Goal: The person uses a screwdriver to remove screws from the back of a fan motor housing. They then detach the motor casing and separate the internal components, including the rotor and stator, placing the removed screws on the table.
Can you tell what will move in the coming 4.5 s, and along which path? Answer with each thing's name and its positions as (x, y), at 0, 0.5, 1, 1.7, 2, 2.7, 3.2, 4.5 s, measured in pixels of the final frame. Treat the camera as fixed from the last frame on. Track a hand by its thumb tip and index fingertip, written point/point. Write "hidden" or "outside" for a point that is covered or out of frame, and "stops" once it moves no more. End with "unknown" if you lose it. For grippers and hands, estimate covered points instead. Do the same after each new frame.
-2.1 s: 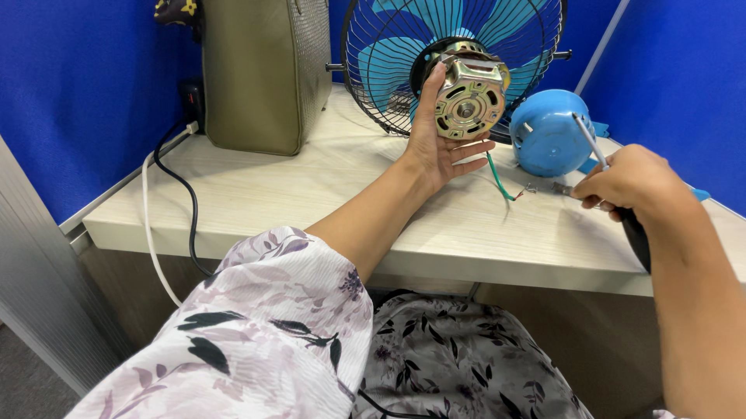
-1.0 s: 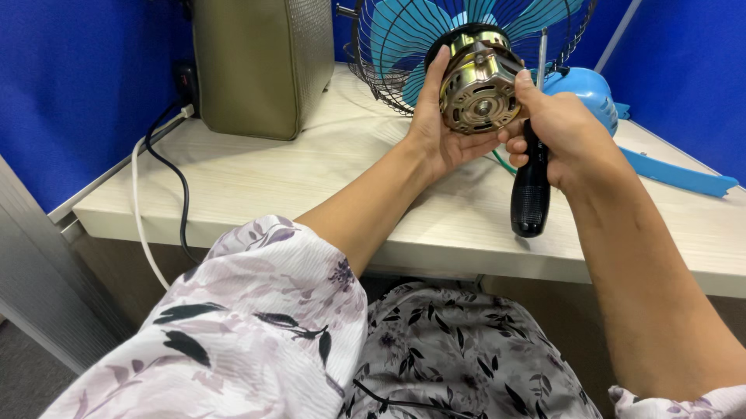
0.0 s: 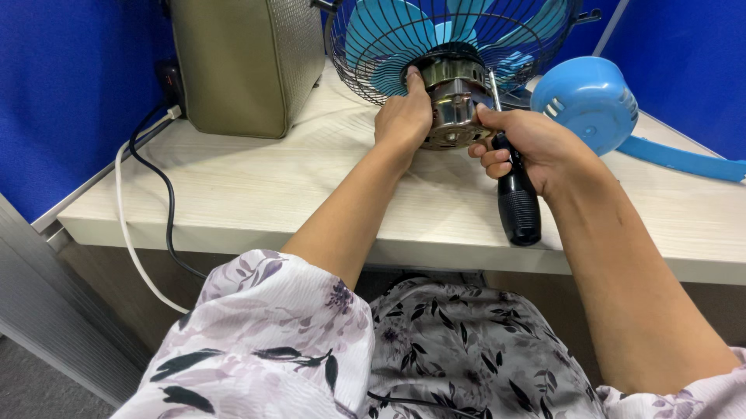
black-handled screwdriver: (512, 177) (512, 180) (508, 191) (517, 185) stops
left hand: (411, 69)/(415, 113) (442, 72)/(405, 100) (461, 118)/(419, 113) (453, 112)/(428, 113) (459, 121)/(435, 117) (453, 111)/(428, 109) (455, 118)/(427, 90) (458, 118)/(452, 82)
right hand: (483, 110)/(476, 122) (483, 115)/(477, 126) (480, 134)/(474, 145) (495, 128)/(487, 136) stops

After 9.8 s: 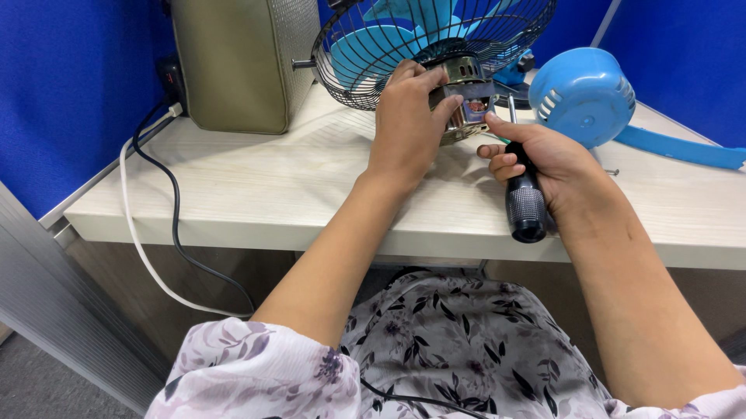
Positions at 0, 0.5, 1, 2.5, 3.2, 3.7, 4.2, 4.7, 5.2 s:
black-handled screwdriver: (521, 178) (521, 180) (522, 178) (562, 132) (523, 147) (546, 161) stops
left hand: (459, 102)/(447, 75) (445, 106)/(445, 80) (458, 99)/(450, 74) (451, 103)/(456, 69) (447, 100)/(455, 67) stops
right hand: (493, 115)/(486, 130) (492, 116)/(485, 131) (492, 116)/(486, 129) (540, 77)/(552, 93) (505, 123)/(519, 107) (452, 111)/(482, 68) (457, 103)/(488, 73) (466, 105)/(484, 71) (458, 108)/(483, 71)

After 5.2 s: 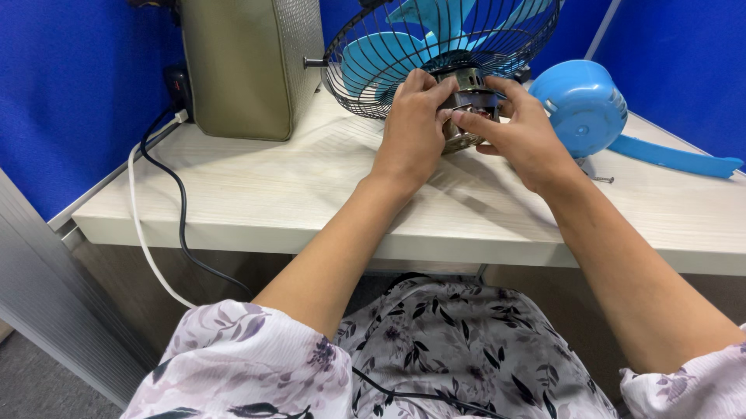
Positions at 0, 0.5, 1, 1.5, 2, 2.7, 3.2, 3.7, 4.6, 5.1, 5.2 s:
right hand: (459, 117)/(483, 81) (466, 111)/(479, 81) (470, 122)/(484, 109) (467, 121)/(478, 112) (468, 119)/(476, 118) (468, 118)/(492, 100) (472, 116)/(486, 96) (476, 117)/(485, 101) (469, 116)/(482, 104) (468, 120)/(474, 110) (478, 111)/(487, 103)

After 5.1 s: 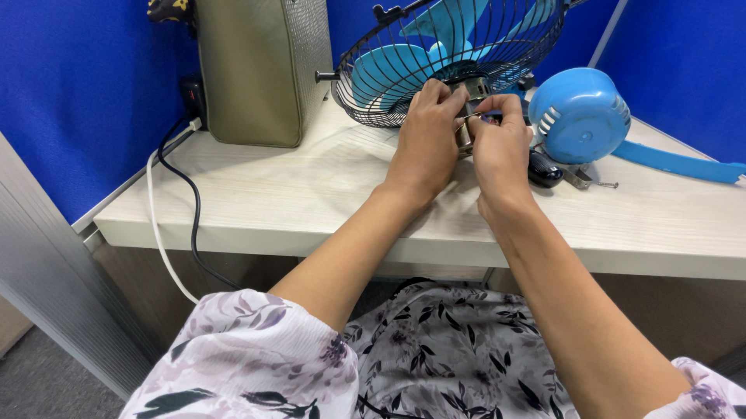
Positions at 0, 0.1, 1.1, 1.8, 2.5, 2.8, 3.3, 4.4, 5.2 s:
fan with blue blades, wire guard and metal motor: (453, 63) (451, 61) (442, 69) (445, 65) (437, 66) (433, 66) (436, 65) (438, 70) (462, 61)
left hand: (455, 122)/(466, 92) (455, 124)/(466, 92) (438, 130)/(429, 109) (446, 117)/(456, 94) (436, 117)/(450, 89) (427, 116)/(444, 87) (438, 105)/(448, 88) (413, 139)/(420, 121) (476, 113)/(480, 90)
right hand: (472, 122)/(478, 112) (482, 113)/(491, 105) (493, 123)/(487, 121) (450, 136)/(471, 119) (463, 124)/(468, 120) (460, 122)/(466, 119) (448, 123)/(467, 118) (433, 156)/(482, 118) (493, 119)/(482, 120)

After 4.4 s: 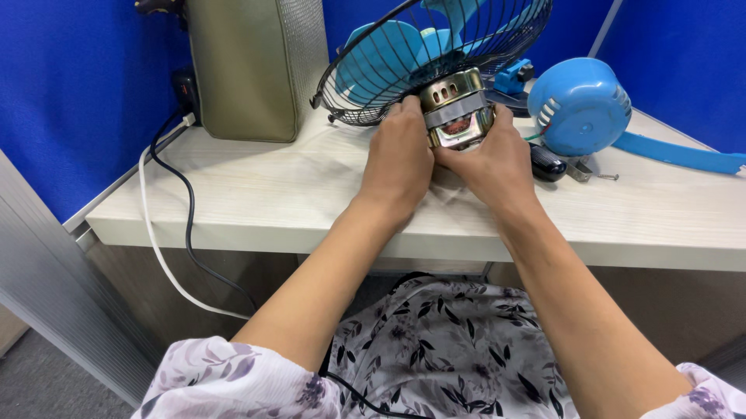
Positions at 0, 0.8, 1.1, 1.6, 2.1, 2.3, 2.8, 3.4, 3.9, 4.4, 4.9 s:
fan with blue blades, wire guard and metal motor: (436, 61) (461, 51) stops
left hand: (411, 133)/(418, 114) (476, 105)/(480, 80) (482, 106)/(485, 79) (473, 113)/(479, 85) (459, 126)/(487, 80) stops
right hand: (432, 150)/(482, 110) (493, 111)/(482, 112) (507, 105)/(495, 107) (494, 110)/(486, 114) (512, 107)/(500, 110) (500, 114)/(493, 114) (505, 107)/(495, 110) (494, 116)/(491, 115) (497, 115)/(491, 114) stops

